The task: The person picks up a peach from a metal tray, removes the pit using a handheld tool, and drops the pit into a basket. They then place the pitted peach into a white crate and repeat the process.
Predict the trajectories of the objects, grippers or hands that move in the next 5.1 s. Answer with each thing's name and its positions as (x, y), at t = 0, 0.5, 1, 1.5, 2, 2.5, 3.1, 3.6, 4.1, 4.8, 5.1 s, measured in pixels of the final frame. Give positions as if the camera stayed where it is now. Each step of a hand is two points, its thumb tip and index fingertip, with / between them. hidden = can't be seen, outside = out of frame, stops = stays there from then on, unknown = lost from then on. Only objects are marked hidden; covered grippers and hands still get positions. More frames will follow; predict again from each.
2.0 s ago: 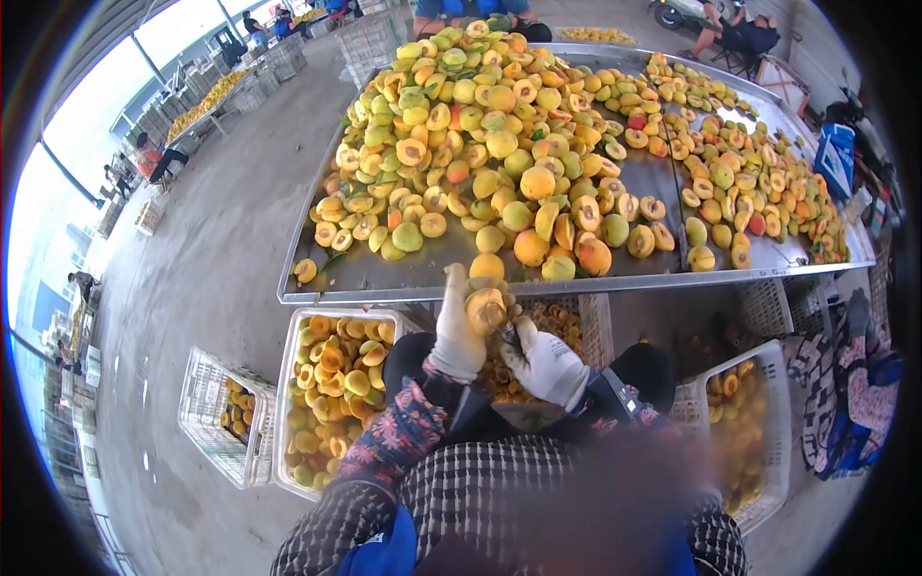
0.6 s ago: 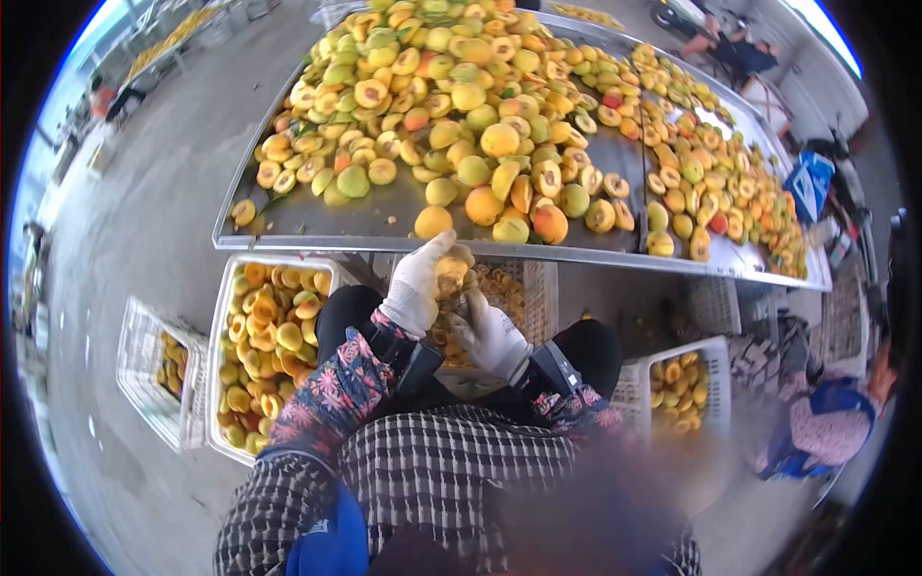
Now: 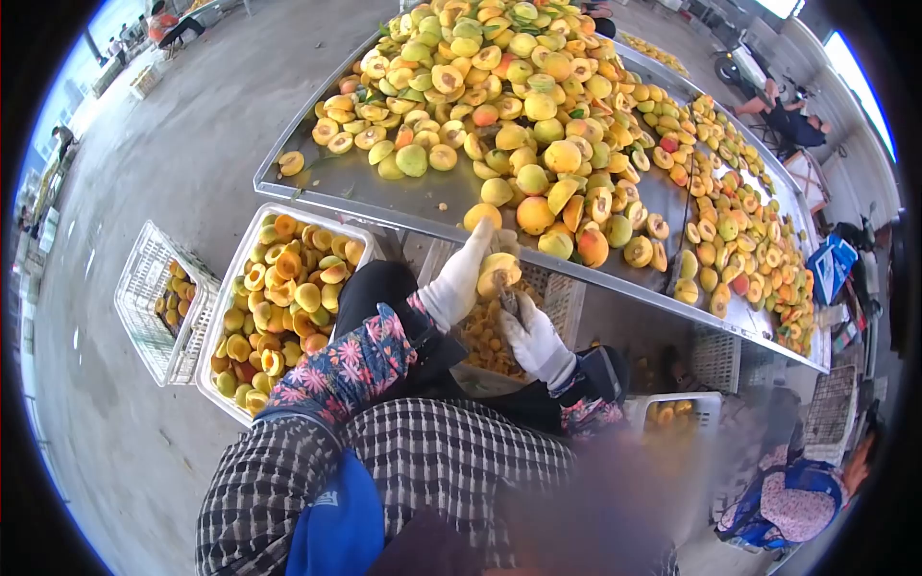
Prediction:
metal pitting tool: (507, 295) (504, 299) (497, 310) (522, 308) (532, 330) (522, 333) (508, 267) (499, 283) (501, 296) (490, 300) (489, 295)
yellow peach half: (498, 274) (496, 284) (487, 293) (495, 275) hidden hidden hidden hidden hidden hidden hidden
green-skinned peach half: (412, 160) (412, 160) (412, 160) (412, 160) (412, 160) (413, 165) (495, 243) (489, 261) (491, 269) (486, 274) (484, 276)
left hand: (486, 224)/(512, 244) (488, 227)/(519, 255) (506, 238)/(512, 288) (493, 219)/(509, 252) (336, 219)/(324, 201) (420, 164)/(422, 145) (482, 209)/(512, 209) (482, 223)/(507, 238) (471, 214)/(504, 246) (483, 223)/(501, 263) (464, 218)/(496, 260)
right hand: (496, 320)/(500, 297) (503, 316)/(493, 316) (501, 317)/(489, 333) (533, 315)/(512, 331) (527, 348)/(535, 351) (518, 349)/(522, 355) (499, 288)/(515, 267) (496, 309)/(512, 290) (497, 316)/(497, 295) (484, 318)/(493, 303) (495, 309)/(480, 324)

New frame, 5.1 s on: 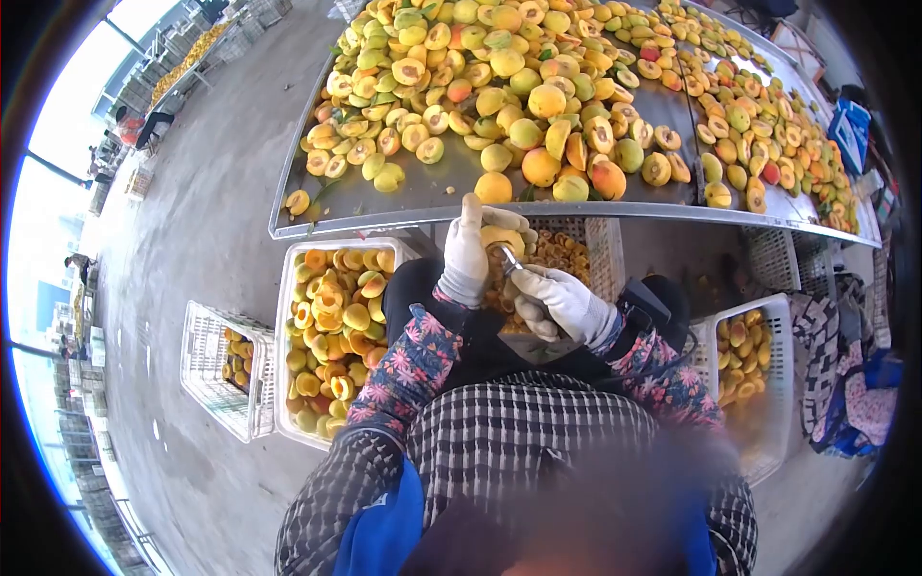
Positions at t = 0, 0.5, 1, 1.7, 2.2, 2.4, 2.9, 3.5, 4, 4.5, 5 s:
metal pitting tool: (510, 261) (558, 262) (558, 291) (559, 297) (484, 224) (492, 215) (507, 241) (516, 261) (528, 265) (554, 263) (578, 295)
green-skinned peach half: (501, 243) (455, 239) hidden hidden hidden hidden hidden hidden hidden hidden hidden
yellow-green peach half: (373, 166) (373, 166) (373, 166) (361, 157) (436, 202) (474, 207) (486, 224) (496, 240) (520, 243) (538, 227) hidden
left hand: (461, 195)/(507, 224) (403, 204)/(450, 203) (348, 349)/(326, 340) (378, 161)/(376, 157) (398, 180)/(433, 168) (438, 184)/(467, 171) (449, 183)/(483, 193) (462, 187)/(500, 216) (503, 186)/(521, 223) (515, 182)/(542, 206) (346, 259)/(335, 247)
right hand: (519, 272)/(511, 291) (563, 279)/(561, 269) (562, 304)/(561, 271) (560, 310)/(562, 286) (496, 253)/(497, 217) (500, 248)/(504, 215) (518, 263)/(522, 237) (518, 283)/(520, 248) (525, 285)/(512, 281) (556, 277)/(548, 285) (580, 309)/(581, 281)

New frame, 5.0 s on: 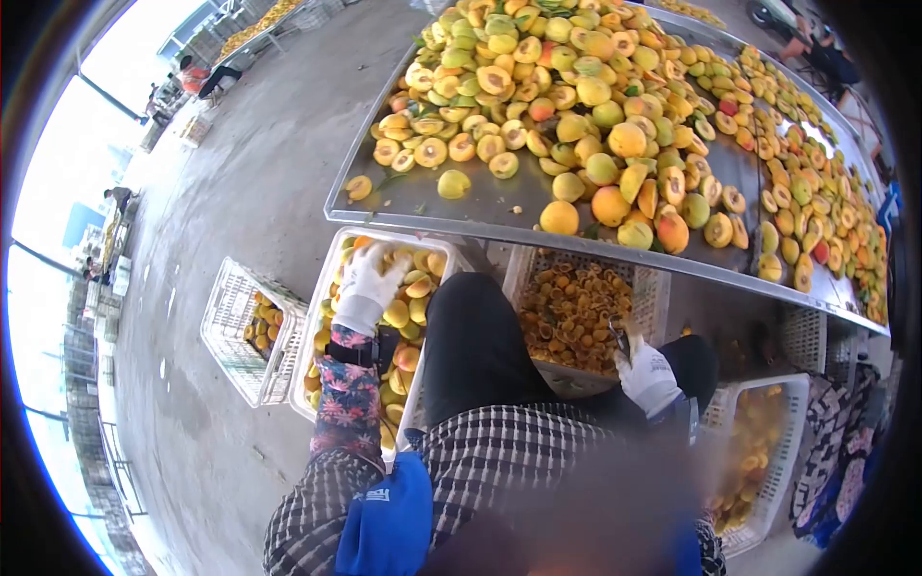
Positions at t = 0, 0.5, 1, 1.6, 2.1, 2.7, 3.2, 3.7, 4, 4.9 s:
metal pitting tool: (621, 341) (603, 336) (565, 262) (577, 299) (569, 318) (587, 310) (612, 310) (578, 282) (644, 293) (612, 337)
yellow-green peach half: (454, 184) (453, 176) (538, 243) (567, 271) (564, 292) (583, 286) (563, 269) (561, 272) (465, 272) hidden
left hand: (402, 258)/(393, 244) (462, 181)/(459, 164) (509, 205)/(542, 205) (542, 232)/(572, 242) (574, 251)/(581, 275) (582, 242)/(592, 264) (549, 227)/(565, 238) (542, 230)/(561, 242) (457, 241)/(473, 246) (529, 167)/(528, 156)
right hand: (620, 356)/(626, 329) (602, 358)/(614, 326) (565, 289)/(578, 260) (569, 322)/(583, 300) (565, 339)/(571, 305) (592, 327)/(577, 331) (611, 332)/(606, 334) (572, 297)/(583, 278) (627, 316)/(642, 291) (604, 357)/(617, 337)

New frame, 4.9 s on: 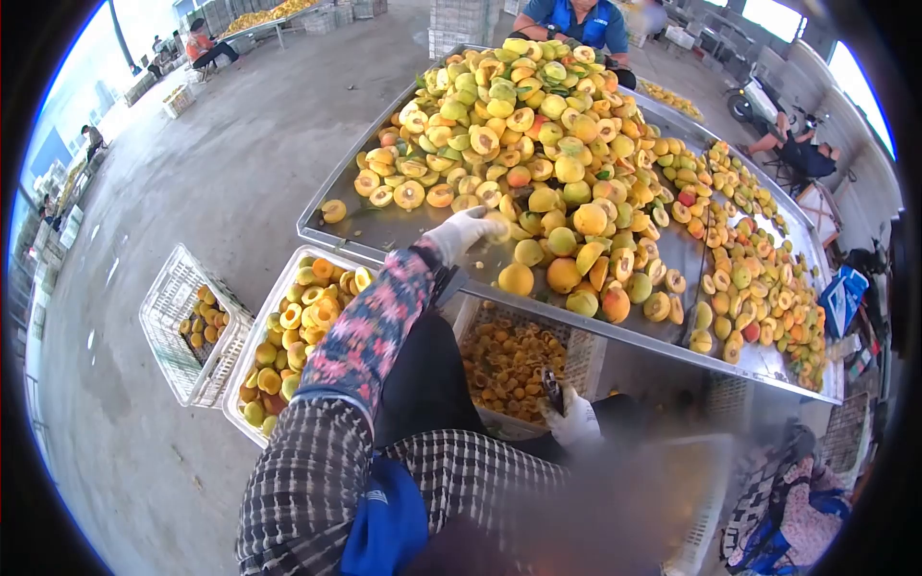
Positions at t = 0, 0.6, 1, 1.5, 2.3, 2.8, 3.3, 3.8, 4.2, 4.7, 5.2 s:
metal pitting tool: (552, 389) (542, 387) (544, 392) (523, 374) (542, 341) (540, 355) (538, 368) (550, 375) (554, 379) (557, 383) (550, 323)
small peach half with pit: (494, 226) (158, 313) hidden hidden hidden hidden hidden hidden hidden hidden hidden
orange-yellow peach half: (333, 210) (333, 210) (357, 212) (407, 216) (532, 324) (536, 334) (538, 346) (552, 342) hidden hidden hidden
orange peach half: (516, 279) (516, 279) (516, 279) (516, 279) (516, 279) (516, 279) (516, 279) (516, 279) (516, 279) (523, 277) (524, 299)
left hand: (502, 229)/(501, 219) (196, 262)/(203, 262) (337, 201)/(340, 192) (407, 200)/(411, 189) (513, 274)/(540, 307) (532, 290)/(549, 322) (545, 299)/(549, 340) (551, 294)/(557, 327) (440, 284)/(429, 268) (544, 280)/(532, 249) (508, 258)/(537, 272)
right hand: (543, 405)/(556, 390) (533, 402)/(544, 392) (537, 410)/(552, 400) (518, 393)/(527, 374) (530, 369)/(544, 349) (532, 372)/(544, 358) (533, 381)/(537, 369) (558, 370)/(542, 386) (563, 403)/(570, 390) (552, 396)/(559, 394) (544, 346)/(556, 331)

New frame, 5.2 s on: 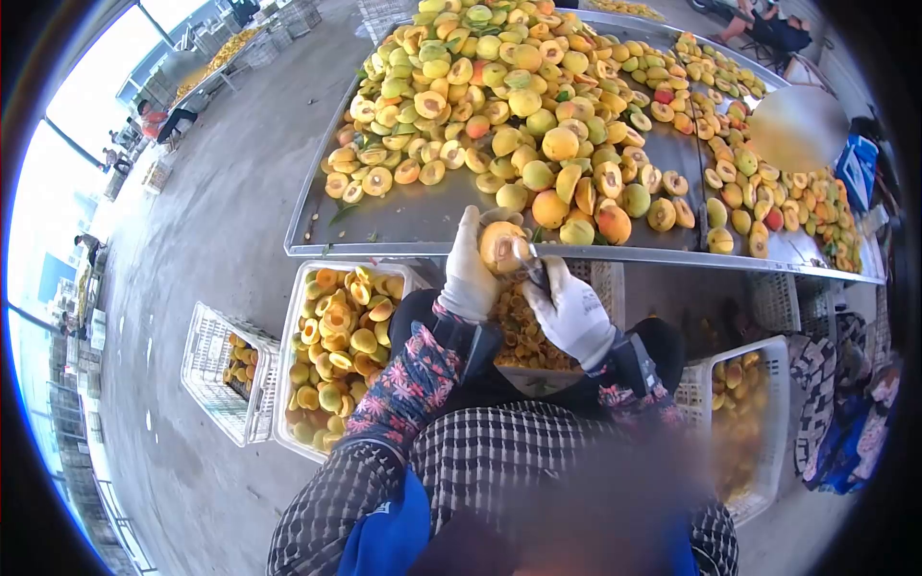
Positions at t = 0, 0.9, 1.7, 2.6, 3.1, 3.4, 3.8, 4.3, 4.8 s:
metal pitting tool: (530, 264) (529, 284) (536, 299) (541, 313) (577, 319) (572, 318) (568, 296) (538, 291) (533, 297)
orange peach half: (503, 246) (515, 263) (525, 272) (538, 291) hidden hidden hidden hidden hidden
yellow-green peach half: (511, 197) (511, 197) (511, 197) (511, 197) (511, 197) (513, 196) (503, 224) (517, 270) (517, 275)
left hand: (468, 210)/(504, 214) (482, 229)/(521, 232) (495, 235)/(530, 246) (519, 238)/(544, 269) (399, 237)/(379, 218) (524, 208)/(516, 178) (481, 192)/(520, 204) (501, 242)/(534, 235) (484, 235)/(520, 251)
right hand: (531, 289)/(540, 270) (529, 304)/(542, 285) (531, 321)/(533, 301) (547, 322)/(537, 335) (579, 338)/(588, 317) (571, 336)/(581, 325) (565, 321)/(572, 298) (541, 315)/(551, 291) (535, 327)/(548, 304)

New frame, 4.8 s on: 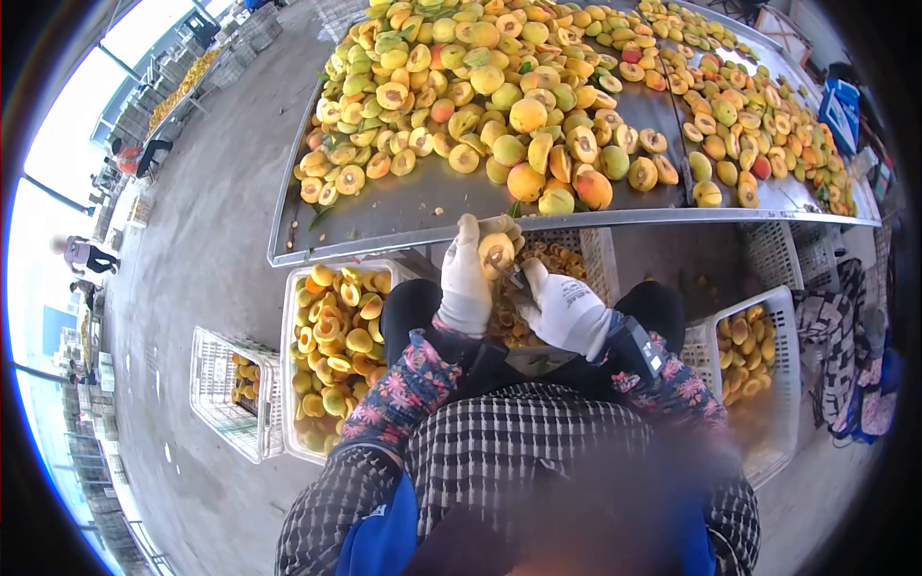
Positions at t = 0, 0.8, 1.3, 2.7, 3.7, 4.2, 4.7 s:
metal pitting tool: (514, 274) (513, 292) (527, 292) (575, 286) (514, 264) (514, 278) (583, 285)
yellow peach half: (462, 158) (462, 158) (462, 158) (471, 155) (493, 246) (504, 256) hidden
left hand: (454, 217)/(494, 229) (502, 227)/(512, 259) (474, 217)/(492, 237) (471, 157)/(465, 146) (458, 206)/(501, 220) (473, 208)/(507, 238) (390, 233)/(372, 214)
right hand: (521, 304)/(531, 279) (513, 313)/(516, 295) (538, 306)/(526, 313) (568, 302)/(575, 296) (515, 291)/(512, 282) (519, 293)/(511, 308) (581, 303)/(583, 308)

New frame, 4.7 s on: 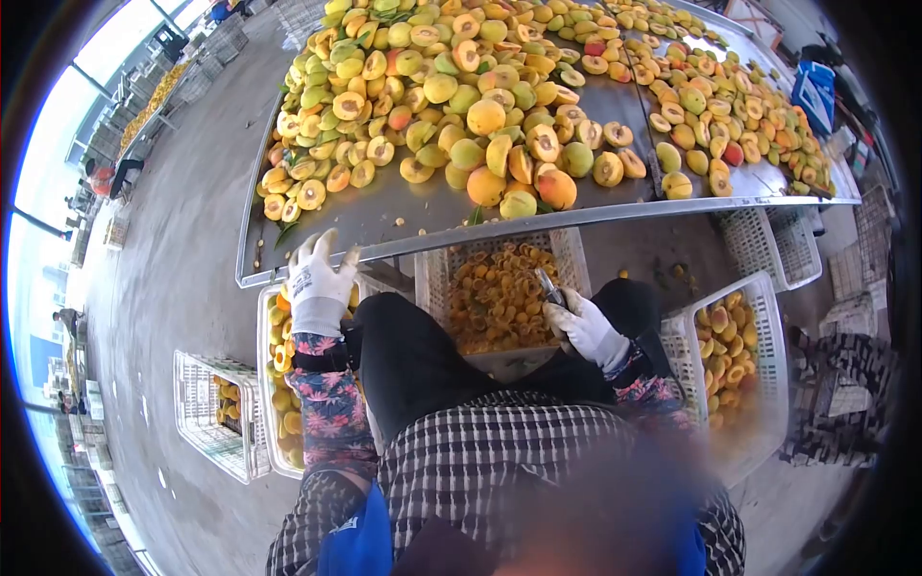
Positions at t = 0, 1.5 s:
metal pitting tool: (549, 289) (541, 270)
yellow peach half: (416, 168) (297, 307)
left hand: (348, 250)/(329, 231) (283, 304)/(289, 295)
right hand: (548, 308)/(550, 313) (540, 293)/(533, 272)

